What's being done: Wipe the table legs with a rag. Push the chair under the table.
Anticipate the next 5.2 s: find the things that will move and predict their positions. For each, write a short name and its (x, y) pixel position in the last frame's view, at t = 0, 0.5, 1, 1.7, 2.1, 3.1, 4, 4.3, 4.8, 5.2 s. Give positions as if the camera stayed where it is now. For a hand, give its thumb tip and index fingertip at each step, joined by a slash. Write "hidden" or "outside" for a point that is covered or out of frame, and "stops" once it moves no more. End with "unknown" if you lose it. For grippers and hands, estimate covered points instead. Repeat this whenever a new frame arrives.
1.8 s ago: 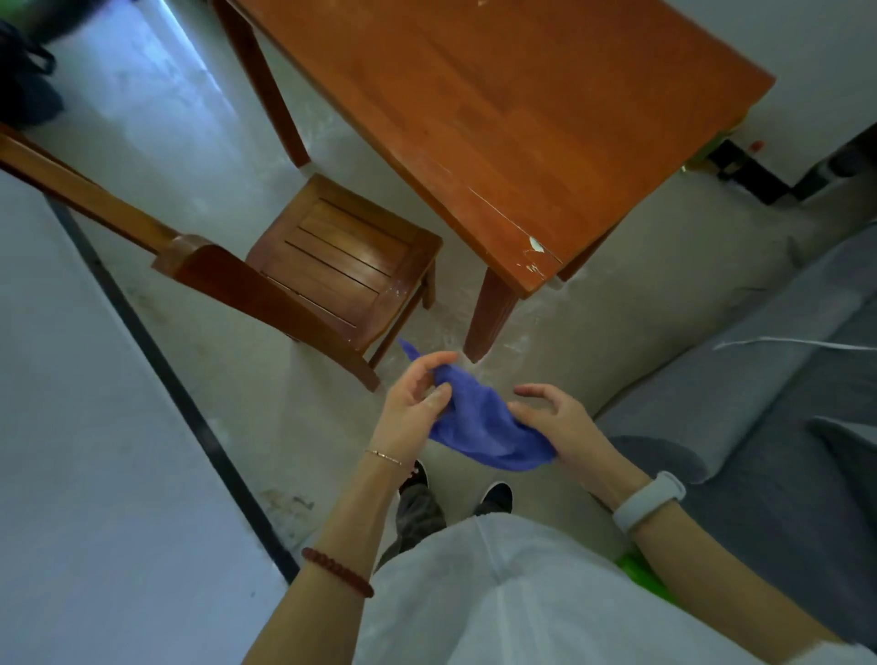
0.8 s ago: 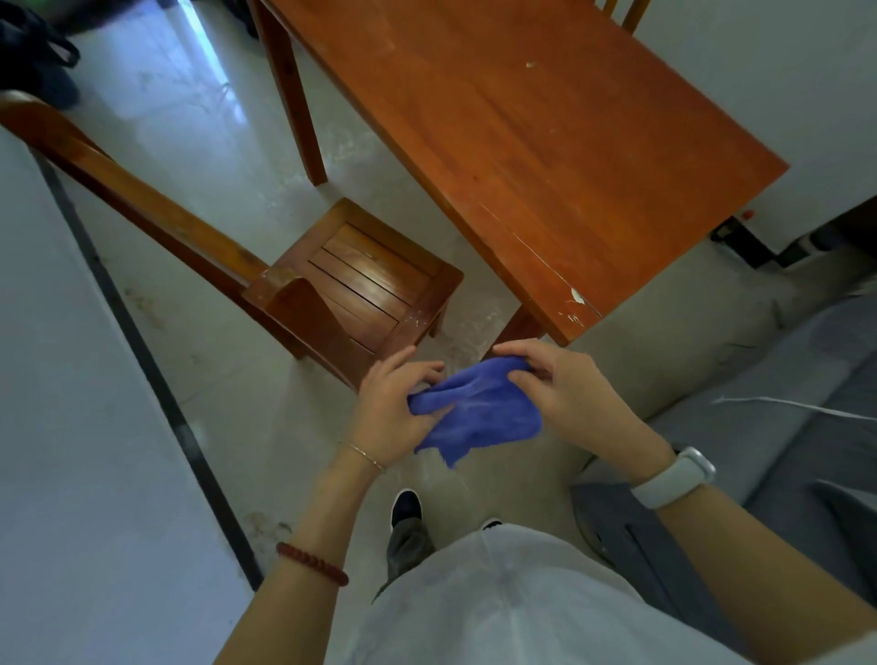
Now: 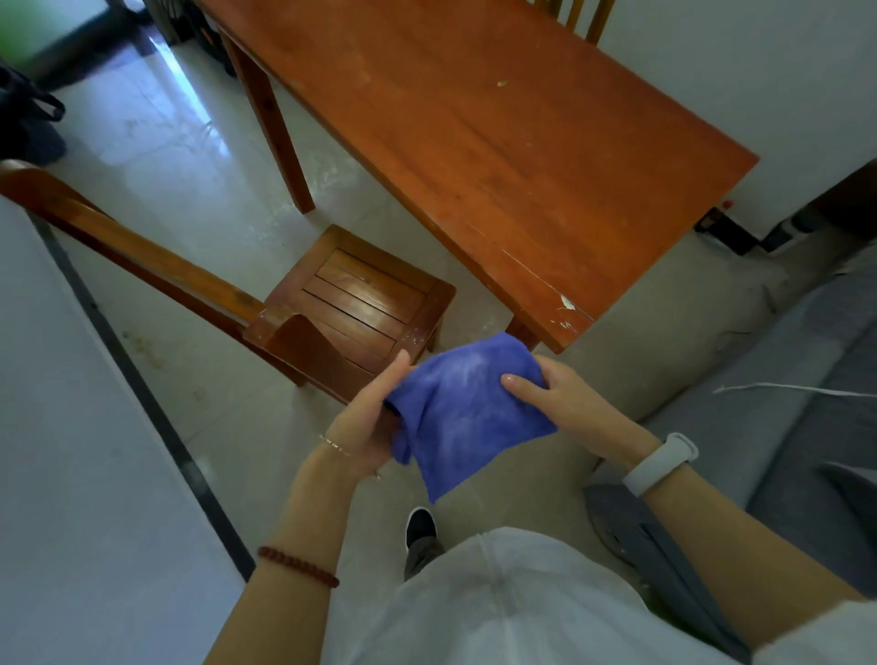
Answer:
blue rag: (469, 409) (490, 384) (542, 318) (590, 286) (573, 265) (576, 273) stops
wooden slat-back chair: (322, 315) (322, 315) (322, 315) (322, 315) (322, 315) (322, 315) (308, 310) (296, 308) (298, 310) (295, 276)
left hand: (414, 354)/(452, 369) (474, 371)/(454, 324) (475, 269)/(502, 281) (573, 270)/(561, 266) (551, 277)/(526, 264) (377, 419)/(348, 411) (121, 212)/(123, 199) (143, 211)/(155, 221) (127, 253)/(135, 239) (126, 172)/(135, 161)
right hand: (494, 372)/(490, 364) (524, 368)/(528, 330) (597, 311)/(593, 307) (624, 264)/(605, 266) (595, 242)/(595, 219) (431, 341)/(412, 324) (173, 235)/(178, 225) (185, 214)/(202, 207) (151, 266)/(207, 272) (135, 189)/(187, 195)

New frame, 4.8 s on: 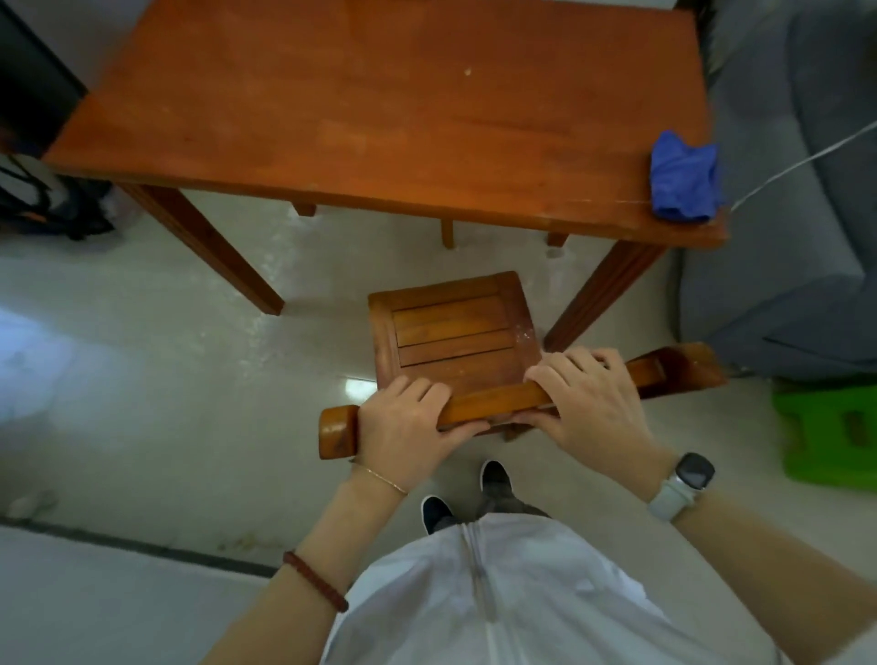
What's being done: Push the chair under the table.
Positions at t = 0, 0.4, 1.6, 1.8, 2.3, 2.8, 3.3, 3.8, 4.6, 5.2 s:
wooden slat-back chair: (466, 377) (421, 351) (350, 245) (354, 242) (344, 212) stops
left hand: (484, 416)/(440, 405) (391, 353)/(350, 344) (298, 199)/(277, 172) (294, 188)/(273, 161) (294, 347)/(266, 339) (155, 453)/(117, 445) outside outside outside outside
right hand: (511, 409)/(530, 381) (412, 361)/(445, 333) (341, 196)/(353, 168) (383, 202)/(353, 158) (371, 324)/(349, 288) (220, 372)/(214, 355) (18, 297)/(23, 287) outside outside outside

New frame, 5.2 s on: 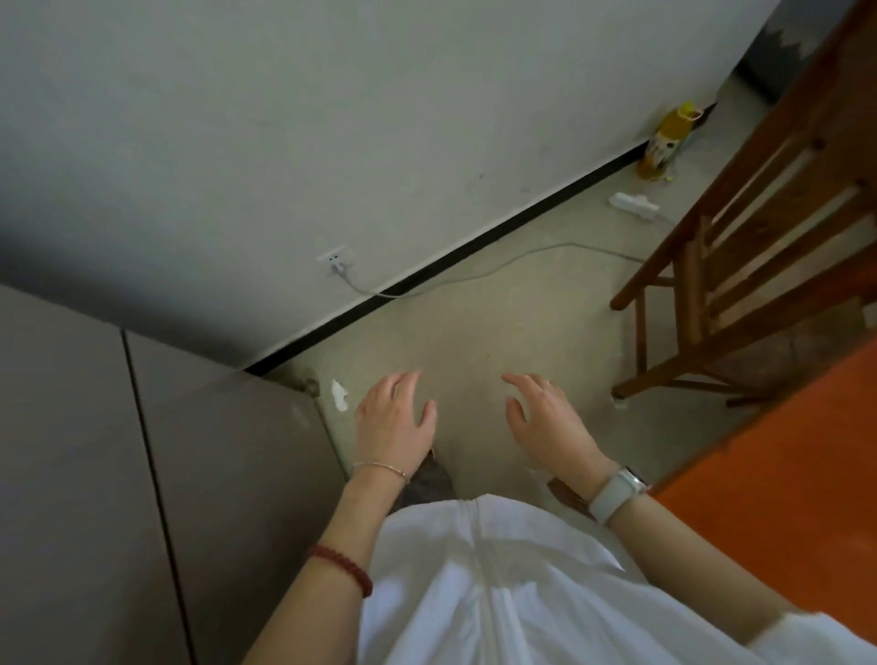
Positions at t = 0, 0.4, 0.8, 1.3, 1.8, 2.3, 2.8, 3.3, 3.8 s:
wooden slat-back chair: (747, 267) (747, 267) (747, 267) (774, 258) (771, 250) (814, 215) (805, 218) (810, 261) (825, 265)
left hand: (430, 397)/(417, 366) (462, 214)/(462, 203) (693, 111)/(706, 109) outside outside outside outside outside outside
right hand: (509, 399)/(503, 373) (527, 253)/(535, 236) (705, 181)/(731, 166) outside (859, 100)/(872, 137) outside outside outside outside

